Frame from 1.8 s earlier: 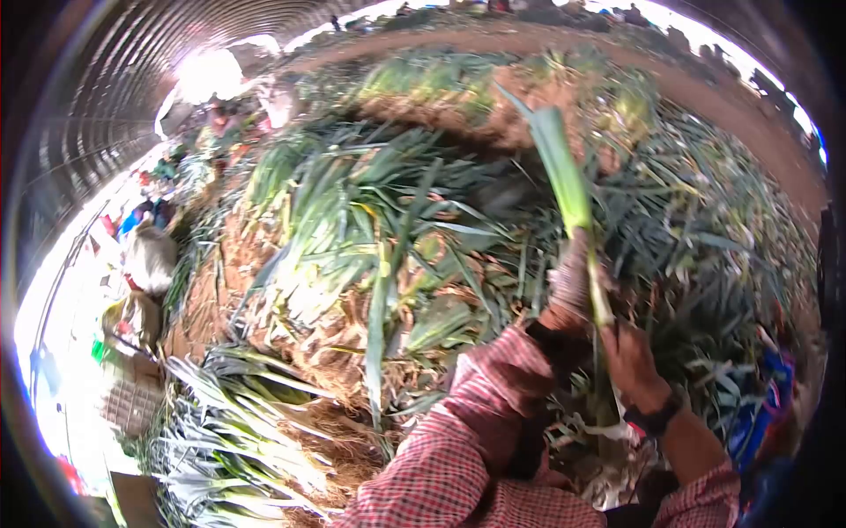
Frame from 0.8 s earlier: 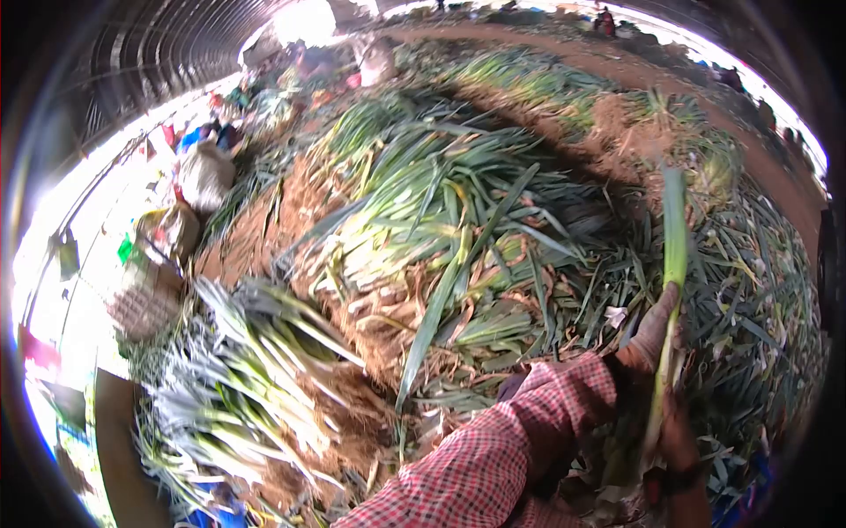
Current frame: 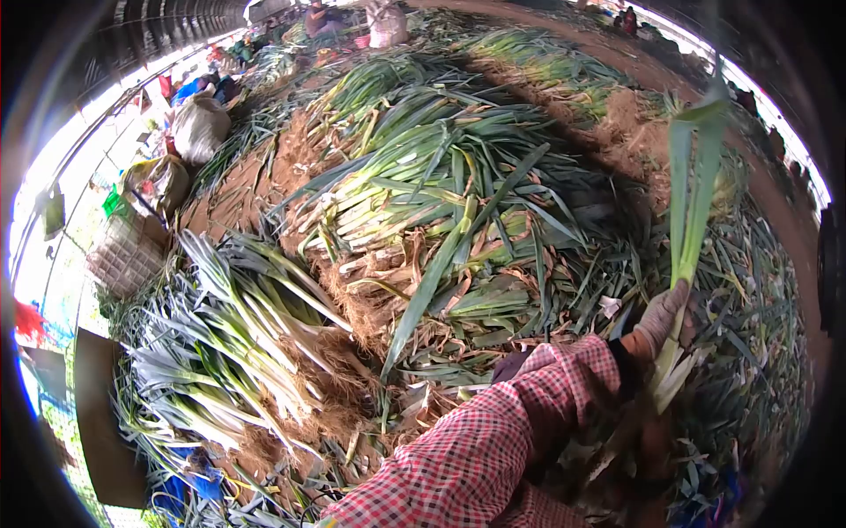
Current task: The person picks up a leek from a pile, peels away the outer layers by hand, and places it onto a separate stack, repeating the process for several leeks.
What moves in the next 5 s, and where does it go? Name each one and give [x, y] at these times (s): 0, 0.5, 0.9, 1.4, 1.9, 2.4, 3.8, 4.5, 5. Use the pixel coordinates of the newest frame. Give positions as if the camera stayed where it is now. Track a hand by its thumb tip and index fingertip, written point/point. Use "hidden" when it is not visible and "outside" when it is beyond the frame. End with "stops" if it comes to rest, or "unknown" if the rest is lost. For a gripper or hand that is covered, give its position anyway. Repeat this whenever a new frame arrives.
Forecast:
leek with white stalk and green leaves: [678, 304] [658, 246] [659, 298] [678, 322] [612, 260] [675, 307] [676, 301] [703, 286] [686, 310]
left hand: [683, 279]/[690, 306] [651, 253]/[648, 247] [664, 295]/[662, 295] [696, 309]/[691, 315] [604, 219]/[616, 233] [679, 272]/[689, 295] [700, 285]/[690, 281] [704, 280]/[702, 280] [714, 302]/[700, 293]
right hand: [648, 402]/[642, 395] [671, 297]/[672, 310] [668, 362]/[663, 365] [672, 380]/[670, 379] [679, 475]/[694, 466] [668, 378]/[659, 383] [664, 424]/[649, 430] [666, 437]/[674, 427] [656, 432]/[653, 424]

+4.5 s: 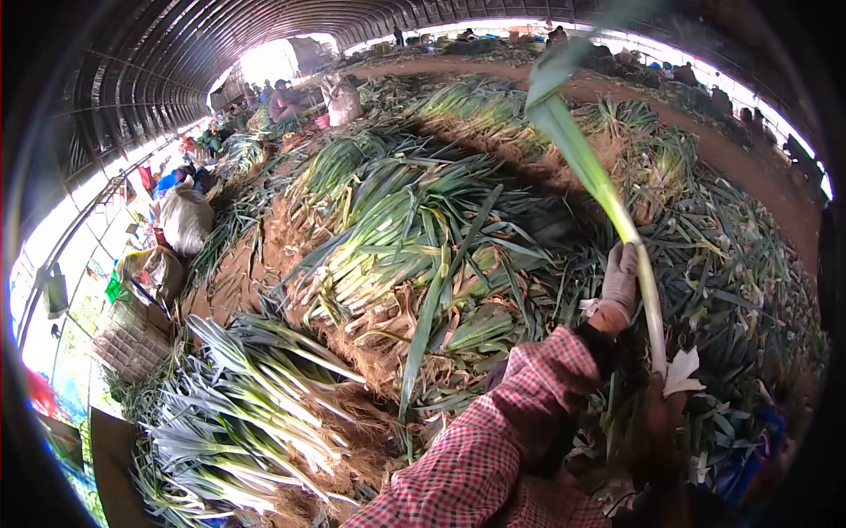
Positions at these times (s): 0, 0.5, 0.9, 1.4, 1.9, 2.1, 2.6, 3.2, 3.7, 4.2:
leek with white stalk and green leaves: [636, 248] [632, 273] [631, 262] [633, 282] [586, 270] [603, 279] [630, 291] [621, 290] [634, 285] [628, 290]
left hand: [631, 242]/[633, 244] [649, 256]/[637, 255] [635, 236]/[640, 252] [621, 233]/[625, 251] [542, 208]/[566, 223] [564, 212]/[590, 230] [589, 215]/[621, 233] [587, 220]/[617, 237] [603, 220]/[620, 237] [598, 218]/[614, 224]
right hand: [657, 381]/[663, 371] [650, 383]/[646, 379] [653, 390]/[659, 379] [692, 362]/[696, 357] [719, 424]/[722, 417] [694, 383]/[705, 364] [654, 392]/[655, 397] [655, 387]/[652, 393] [671, 395]/[675, 387] [665, 392]/[666, 392]

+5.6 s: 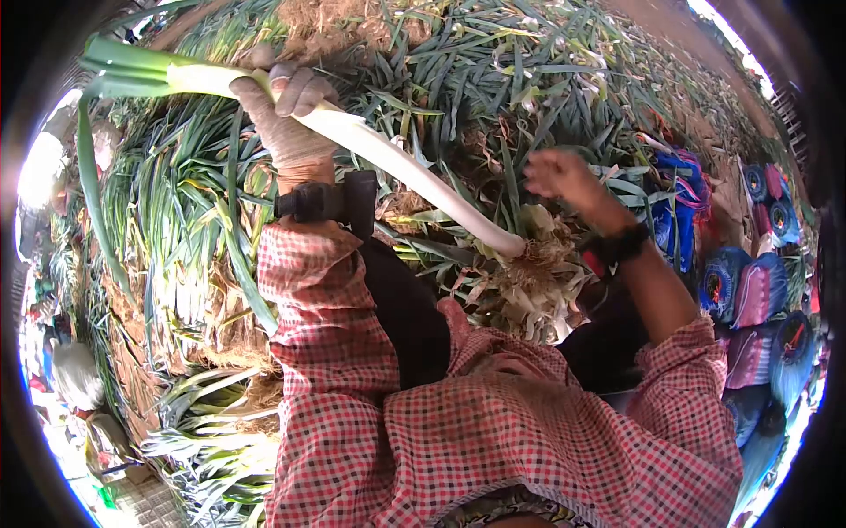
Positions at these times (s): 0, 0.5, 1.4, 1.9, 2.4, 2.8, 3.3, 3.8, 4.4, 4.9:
leek with white stalk and green leaves: [337, 125] [330, 118] [294, 116] [287, 115] [129, 466] [214, 482] hidden hidden hidden hidden
leek with white stalk and green leaves: hidden hidden hidden hidden hidden hidden hidden [407, 126] [475, 137] [465, 126]
left hand: [227, 88]/[270, 56] [272, 88]/[282, 102] [259, 83]/[255, 95] [229, 95]/[234, 90] unknown
right hand: [531, 176]/[529, 168] [500, 168]/[512, 139] [507, 189]/[508, 185] [501, 221]/[497, 229] [559, 245]/[556, 228] [527, 261]/[518, 258] [430, 220]/[429, 213] [393, 169]/[403, 169] [495, 180]/[473, 188] [491, 179]/[492, 154]

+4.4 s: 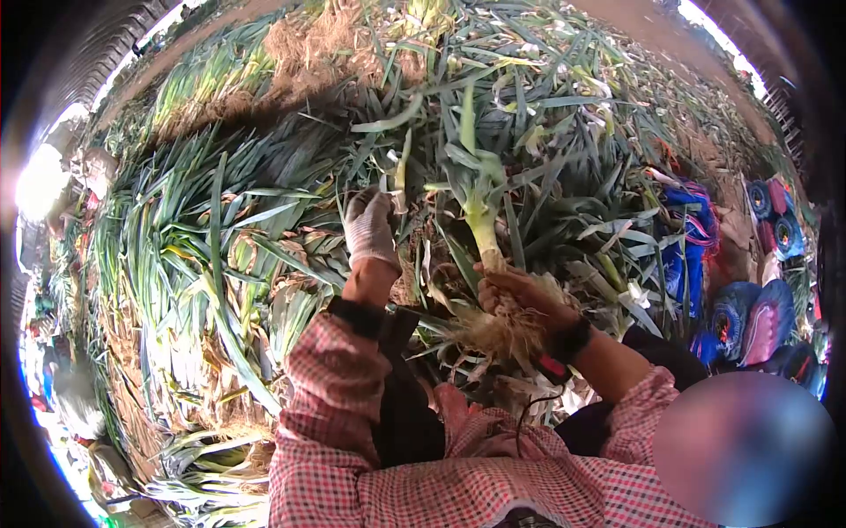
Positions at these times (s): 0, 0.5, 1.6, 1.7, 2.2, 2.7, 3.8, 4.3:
leek with white stalk and green leaves: [478, 218] [470, 242] [427, 234] [413, 233] [381, 228] [300, 237] [367, 233] [368, 256]
left hand: [384, 194]/[382, 190] [430, 181]/[440, 166] [430, 200]/[394, 182] [409, 193]/[386, 186] [391, 195]/[368, 183] [260, 197]/[260, 201] [278, 194]/[327, 176] [326, 192]/[342, 209]
right hand: [502, 273]/[476, 277] [500, 308]/[502, 269] [440, 239]/[451, 224] [436, 241]/[447, 224] [410, 265]/[416, 229] [542, 320]/[544, 312] [430, 239]/[437, 249] [496, 212]/[477, 239]

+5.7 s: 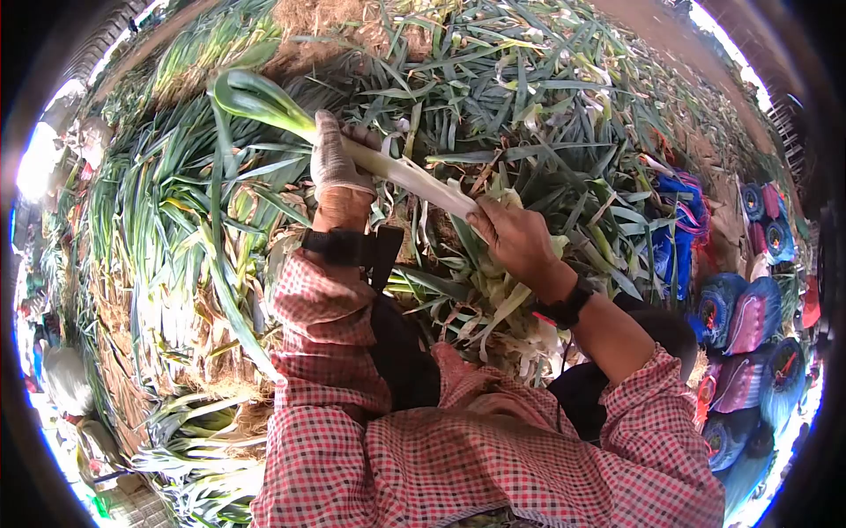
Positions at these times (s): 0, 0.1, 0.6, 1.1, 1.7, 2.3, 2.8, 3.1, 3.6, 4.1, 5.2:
leek with white stalk and green leaves: [370, 158] [371, 166] [366, 155] [341, 154] [331, 171] [320, 150] [343, 141] [359, 136] [411, 125] [432, 129] [399, 128]
left hand: [316, 112]/[336, 124] [319, 117]/[338, 130] [297, 108]/[327, 113] [264, 127]/[313, 126] [265, 133]/[282, 146] [273, 112]/[290, 136] [307, 92]/[317, 133] [326, 84]/[333, 129] [385, 67]/[389, 110] [407, 68]/[418, 102] [355, 72]/[364, 107]
right hand: [473, 219]/[485, 214] [480, 215]/[490, 217] [470, 230]/[481, 210] [458, 193]/[457, 200] [617, 205]/[594, 218] [446, 211]/[466, 174] [476, 212]/[481, 205] [487, 210]/[495, 210] [515, 206]/[516, 202] [530, 209]/[534, 208] [572, 194]/[587, 161]

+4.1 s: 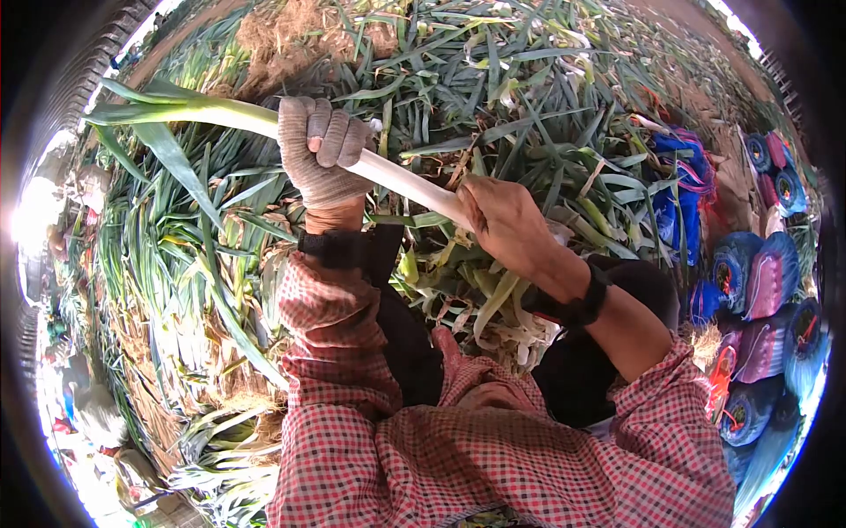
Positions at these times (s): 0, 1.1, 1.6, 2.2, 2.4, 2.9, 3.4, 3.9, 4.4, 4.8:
leek with white stalk and green leaves: [330, 149] [299, 157] [325, 136] [312, 155] [312, 132] [307, 139] [322, 137] [333, 141] [319, 147] [283, 168]
left hand: [286, 101]/[301, 132] [246, 120]/[263, 148] [328, 105]/[344, 115] [333, 115]/[346, 128] [304, 95]/[330, 113] [253, 113]/[289, 113] [266, 111]/[306, 116] [252, 124]/[293, 114] [213, 145]/[251, 124] [182, 184]/[218, 156]
right hand: [468, 202]/[472, 201] [512, 177]/[525, 137] [482, 189]/[488, 158] [495, 167]/[492, 151] [487, 155]/[489, 147] [462, 206]/[463, 180] [469, 202]/[470, 186] [488, 183]/[494, 156] [481, 176]/[477, 168] [533, 170]/[544, 151]

